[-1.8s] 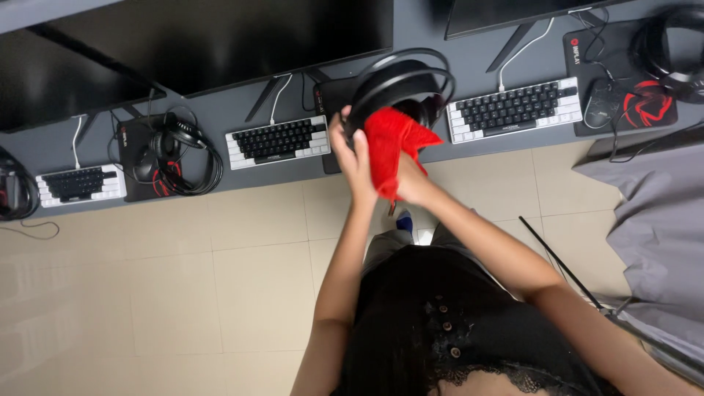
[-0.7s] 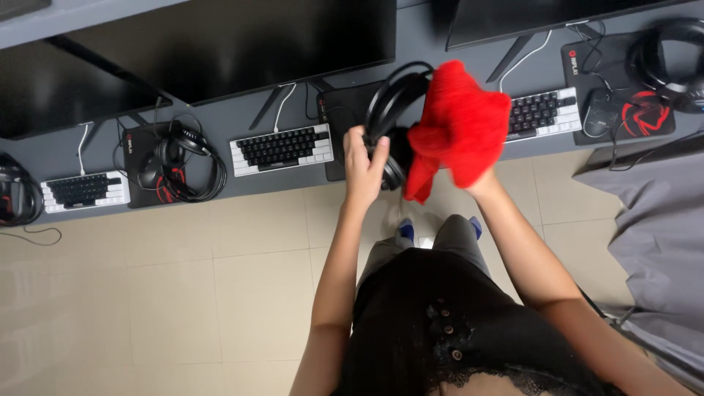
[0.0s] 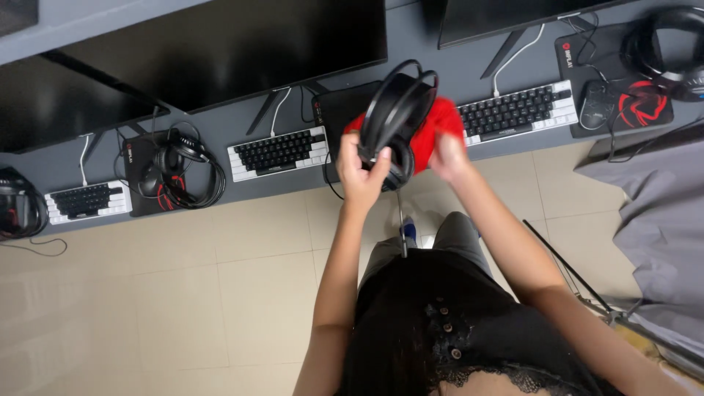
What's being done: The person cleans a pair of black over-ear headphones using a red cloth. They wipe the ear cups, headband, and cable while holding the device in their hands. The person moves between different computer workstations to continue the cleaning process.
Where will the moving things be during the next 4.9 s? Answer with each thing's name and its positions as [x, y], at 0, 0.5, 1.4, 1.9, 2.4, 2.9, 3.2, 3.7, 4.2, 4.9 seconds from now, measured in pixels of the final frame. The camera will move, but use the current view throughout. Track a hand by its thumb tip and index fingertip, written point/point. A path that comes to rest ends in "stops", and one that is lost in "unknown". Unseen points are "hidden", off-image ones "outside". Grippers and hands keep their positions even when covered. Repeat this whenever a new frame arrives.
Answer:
red cloth: [436, 126] [416, 121] [406, 124] [414, 128] [420, 130] [428, 158] [436, 154] [441, 125] [442, 147] [433, 146]
black over-ear headphones: [395, 126] [381, 128] [391, 142] [396, 144] [396, 135] [400, 120] [411, 128] [409, 136] [406, 88] [404, 84]
left hand: [387, 149]/[368, 141] [389, 145]/[370, 137] [397, 161]/[381, 152] [407, 162]/[388, 135] [394, 160]/[381, 139] [400, 150]/[384, 120] [411, 161]/[385, 121] [409, 185]/[403, 157] [361, 143]/[361, 109] [402, 115]/[362, 101]
right hand: [442, 104]/[418, 100] [421, 144]/[413, 122] [407, 139]/[404, 130] [409, 152]/[410, 139] [404, 142]/[405, 124] [415, 163]/[403, 150] [449, 128]/[425, 125] [457, 91]/[441, 98] [449, 119]/[431, 121] [440, 127]/[433, 126]

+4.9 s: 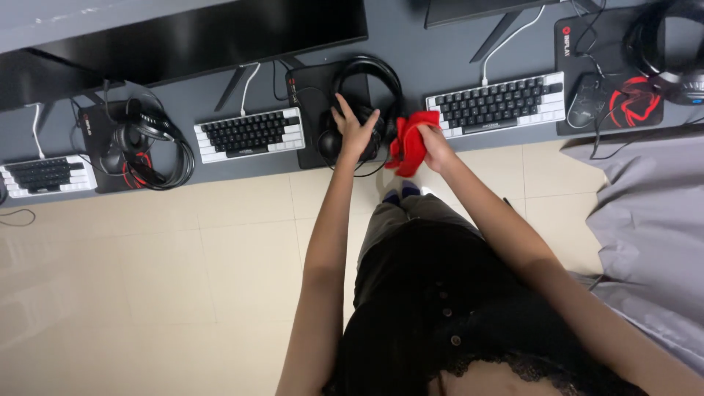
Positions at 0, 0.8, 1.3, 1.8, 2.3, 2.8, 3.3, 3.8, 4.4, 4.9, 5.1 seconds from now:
red cloth: [410, 143] [383, 162] [329, 186] [303, 222] [339, 206] [366, 183] [338, 186] [328, 164] [346, 208] [352, 186] [357, 202]
black over-ear headphones: [366, 105] [367, 81] [558, 165] stops
black over-ear headphones: [156, 146] [156, 146] [156, 146] [156, 146] [156, 146] [287, 150] [311, 180] [290, 187] [289, 134] [286, 170] [305, 178]
left hand: [378, 111]/[336, 93] [384, 126]/[384, 107] [278, 188]/[317, 174] [261, 232]/[257, 211] [257, 190]/[263, 181] [292, 128]/[296, 140] [281, 163]/[304, 149] [277, 170]/[310, 150] [224, 148]/[247, 119] [250, 166]/[257, 124] [233, 182]/[220, 137]
right hand: [419, 123]/[411, 121] [390, 126]/[372, 135] [342, 156]/[317, 171] [335, 188]/[316, 190] [324, 199]/[297, 192] [366, 179]/[348, 160] [331, 206]/[323, 169] [308, 170]/[299, 145] [314, 192]/[311, 165] [331, 187]/[317, 155] [322, 208]/[310, 169]

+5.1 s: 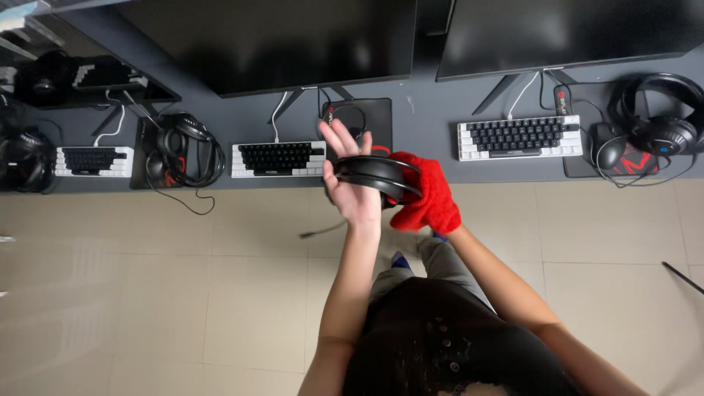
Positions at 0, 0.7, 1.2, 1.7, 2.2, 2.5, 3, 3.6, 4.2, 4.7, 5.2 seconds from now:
red cloth: [429, 196] [417, 187] [415, 193] [431, 194] [428, 189] [432, 208] [408, 206] [410, 193] [399, 203] [424, 208] [442, 168]
black over-ear headphones: [374, 178] [349, 187] [361, 193] [373, 196] [371, 151] [413, 176] [420, 163] [437, 178] [398, 147] [386, 173] [352, 170]
left hand: [324, 164]/[321, 125] [364, 174]/[384, 147] [327, 177]/[347, 178] [310, 166]/[326, 169] [395, 186]/[380, 173] [413, 208]/[397, 191] [386, 183]/[378, 171] [410, 195]/[395, 184] [369, 159]/[369, 149] [374, 179]/[398, 171] [321, 180]/[342, 167]
right hand: [393, 201]/[391, 162] [386, 188]/[390, 151] [382, 183]/[381, 158] [403, 215]/[399, 168] [393, 201]/[395, 149] [397, 219]/[384, 183] [389, 190]/[382, 169] [394, 183]/[383, 171] [392, 195]/[390, 176] [425, 166]/[414, 163] [465, 159]/[450, 148]

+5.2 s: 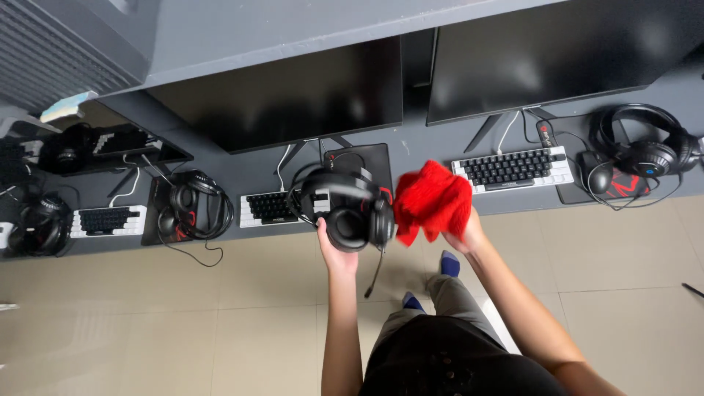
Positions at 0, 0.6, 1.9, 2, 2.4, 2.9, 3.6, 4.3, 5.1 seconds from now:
red cloth: [432, 201] [388, 226] [436, 193] [416, 193] [412, 188] [415, 232] [401, 208] [401, 205] [392, 211]
black over-ear headphones: [347, 209] [406, 183] [387, 195] [380, 216] [392, 220] [387, 208] [384, 212] [398, 227] [391, 228]
left hand: [319, 221]/[339, 207] [367, 214]/[365, 199] [386, 208]/[364, 199] [399, 218]/[380, 196] [407, 230]/[382, 223] [378, 214]/[363, 212] [388, 234]/[368, 219] [399, 246]/[390, 229] [401, 238]/[385, 227]
right hand: [453, 191]/[438, 181] [375, 210]/[369, 203] [452, 198]/[432, 186] [390, 225]/[384, 196] [418, 178]/[411, 179] [413, 223]/[403, 214] [395, 242]/[390, 237] [403, 205]/[399, 201] [398, 210]/[395, 210]

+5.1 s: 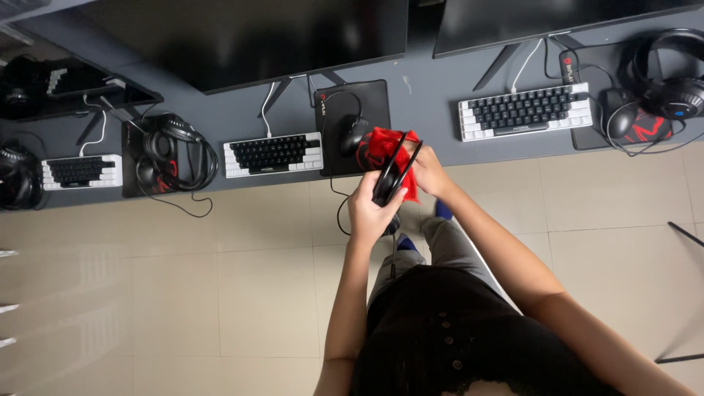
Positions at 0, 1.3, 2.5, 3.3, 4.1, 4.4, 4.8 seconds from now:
red cloth: [394, 157] [429, 171] [436, 153] [363, 189] [376, 204] [395, 194] [400, 194]
black over-ear headphones: [393, 179] [396, 162] [377, 130] [564, 115] stops
black over-ear headphones: [181, 153] [181, 153] [181, 153] [181, 153] [181, 153] [311, 185] [326, 183]
left hand: [404, 188]/[387, 176] [396, 188]/[375, 157] [357, 123]/[344, 117] [330, 207]/[335, 197] [316, 212]/[317, 203] [329, 163]/[330, 158] [331, 143]/[338, 153]
right hand: [401, 156]/[398, 156] [442, 134]/[430, 134] [446, 121]/[427, 123] [380, 152]/[368, 160] [369, 209]/[365, 202] [383, 176]/[369, 180] [403, 159]/[382, 165]

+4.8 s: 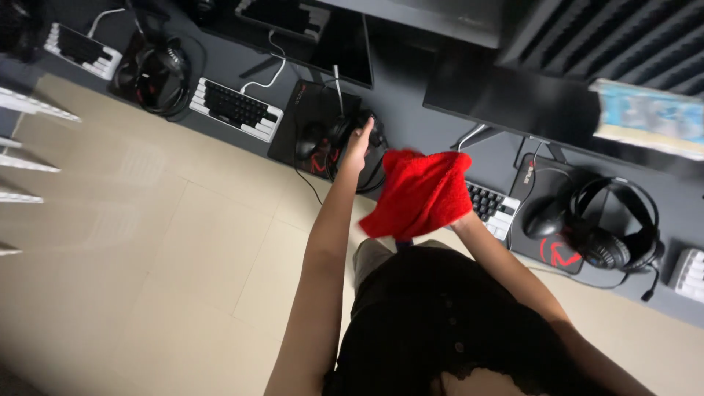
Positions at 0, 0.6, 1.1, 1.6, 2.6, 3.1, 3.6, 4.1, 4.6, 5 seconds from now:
red cloth: [420, 194] [401, 144] [378, 144] [382, 138] [404, 151] [413, 165] [406, 162] [414, 180] [386, 167] [385, 163]
black over-ear headphones: [357, 148] [371, 151] [351, 124] [363, 121] [374, 128] [389, 144] [376, 138] [383, 155] [374, 115] [419, 113]
left hand: [371, 120]/[370, 132] [374, 130]/[404, 132] [350, 118]/[386, 115] [350, 113]/[382, 102] [334, 118]/[344, 112] [382, 145]/[394, 123] [332, 112]/[345, 116] [367, 102]/[375, 115] [362, 121]/[357, 114] [376, 149]/[365, 119]
right hand: [442, 164]/[419, 160] [392, 136]/[407, 103] [366, 171]/[369, 146] [375, 146]/[380, 127] [411, 150]/[409, 128] [408, 148]/[402, 146] [410, 154]/[407, 136] [401, 157]/[386, 155] [374, 159]/[378, 140] [406, 155]/[377, 149]

